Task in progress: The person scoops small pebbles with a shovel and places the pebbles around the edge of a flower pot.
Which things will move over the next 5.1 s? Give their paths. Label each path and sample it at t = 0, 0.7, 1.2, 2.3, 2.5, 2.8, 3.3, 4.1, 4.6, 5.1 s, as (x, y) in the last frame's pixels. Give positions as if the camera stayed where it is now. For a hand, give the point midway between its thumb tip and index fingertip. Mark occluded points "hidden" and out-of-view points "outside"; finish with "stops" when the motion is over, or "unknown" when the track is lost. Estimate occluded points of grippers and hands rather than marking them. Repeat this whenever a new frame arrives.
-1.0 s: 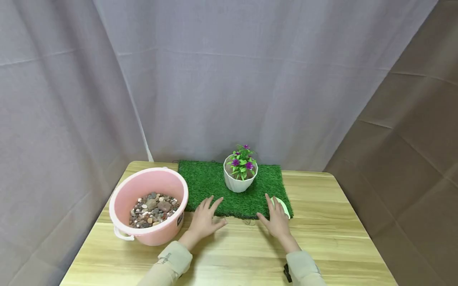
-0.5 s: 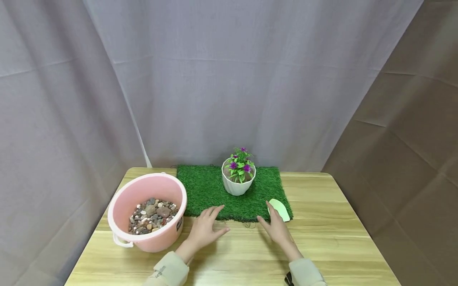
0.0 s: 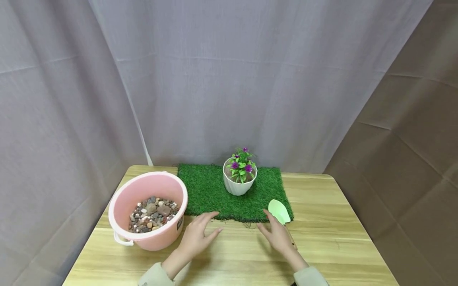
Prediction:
left hand: (228, 219) (219, 224) (198, 217) (137, 179) (129, 180) (127, 180) (133, 188) (133, 189) (134, 195) (139, 197)
right hand: (267, 214) (269, 222) (267, 225) (271, 228) (271, 228) (270, 228) (274, 230) (272, 233) stops

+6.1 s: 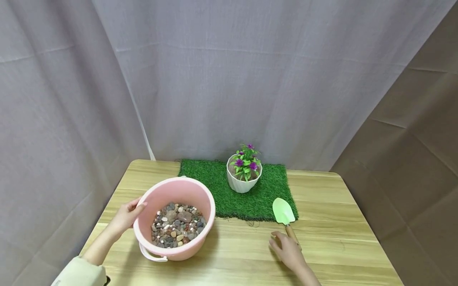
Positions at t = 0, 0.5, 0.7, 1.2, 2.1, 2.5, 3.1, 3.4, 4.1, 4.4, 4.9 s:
pink plastic bucket: (175, 218) (183, 221) (189, 223) (199, 224) (228, 228) (239, 230) stops
green shovel with wooden handle: (286, 220) (286, 220) (286, 220) (286, 220) (286, 220) (286, 220) (286, 220) (286, 220) (287, 220) (289, 220) (288, 211)
left hand: (154, 200) (162, 203) (167, 207) (178, 206) (207, 205) (217, 206) (219, 207) stops
right hand: (278, 235) (280, 236) (281, 236) (284, 234) (288, 233) (290, 232) (292, 231) (293, 230) (294, 230) (299, 232) (299, 221)

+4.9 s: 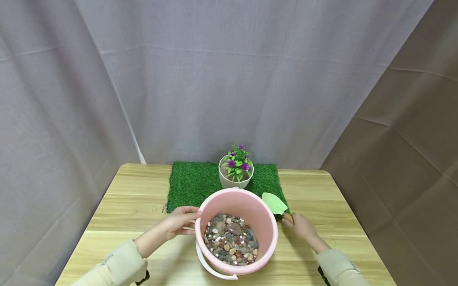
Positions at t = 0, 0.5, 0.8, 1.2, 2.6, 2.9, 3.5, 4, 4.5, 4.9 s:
green shovel with wooden handle: (281, 210) (282, 196) (286, 189) (278, 189) (250, 222) (245, 222) (239, 226) (234, 228) (231, 225) (233, 220)
right hand: (292, 219) (299, 206) (305, 197) (299, 195) (265, 220) (261, 221) (257, 224) (254, 226) (252, 224) (252, 217)

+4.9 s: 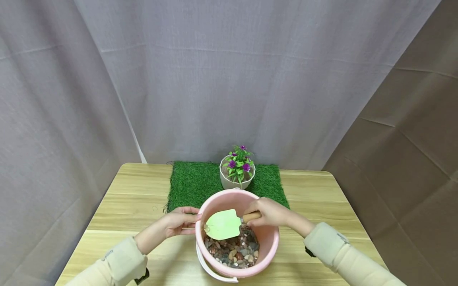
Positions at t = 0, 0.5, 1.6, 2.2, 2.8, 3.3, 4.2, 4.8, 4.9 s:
green shovel with wooden handle: (234, 222) (244, 210) (277, 183) (279, 175) (272, 170) (268, 166) (270, 175) (250, 203) (248, 206)
small tan pebble: (208, 229) (216, 213) (252, 177) (257, 170) hidden hidden hidden hidden hidden
right hand: (253, 219) (263, 209) (294, 186) (295, 178) (290, 173) (287, 165) (291, 173) (271, 198) (268, 203)

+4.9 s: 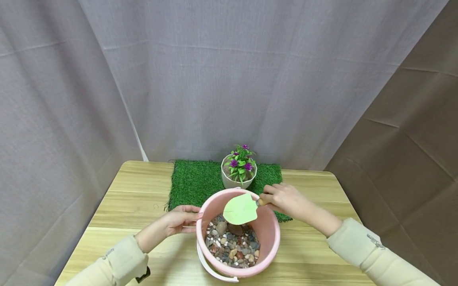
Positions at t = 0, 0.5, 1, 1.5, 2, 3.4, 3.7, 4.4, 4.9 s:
green shovel with wooden handle: (249, 207) (240, 225) (237, 229) (231, 236) (233, 236) (251, 202) (257, 197) (276, 182) (279, 176)
small dark pebble: hidden hidden hidden hidden hidden (235, 206) (240, 200) (260, 182) (264, 175)
right hand: (270, 203) (259, 217) (255, 219) (248, 228) (252, 228) (272, 200) (278, 195) (294, 182) (296, 176)

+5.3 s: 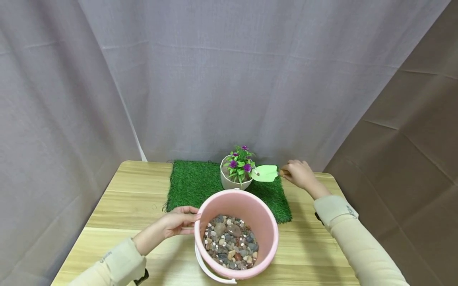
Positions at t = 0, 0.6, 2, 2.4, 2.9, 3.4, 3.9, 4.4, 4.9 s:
green shovel with wooden handle: (273, 173) (271, 167) (267, 179) (256, 195) (249, 213) (244, 229) (233, 239) stops
right hand: (289, 175) (288, 168) (288, 178) (276, 193) (266, 210) (259, 220) (252, 230) stops

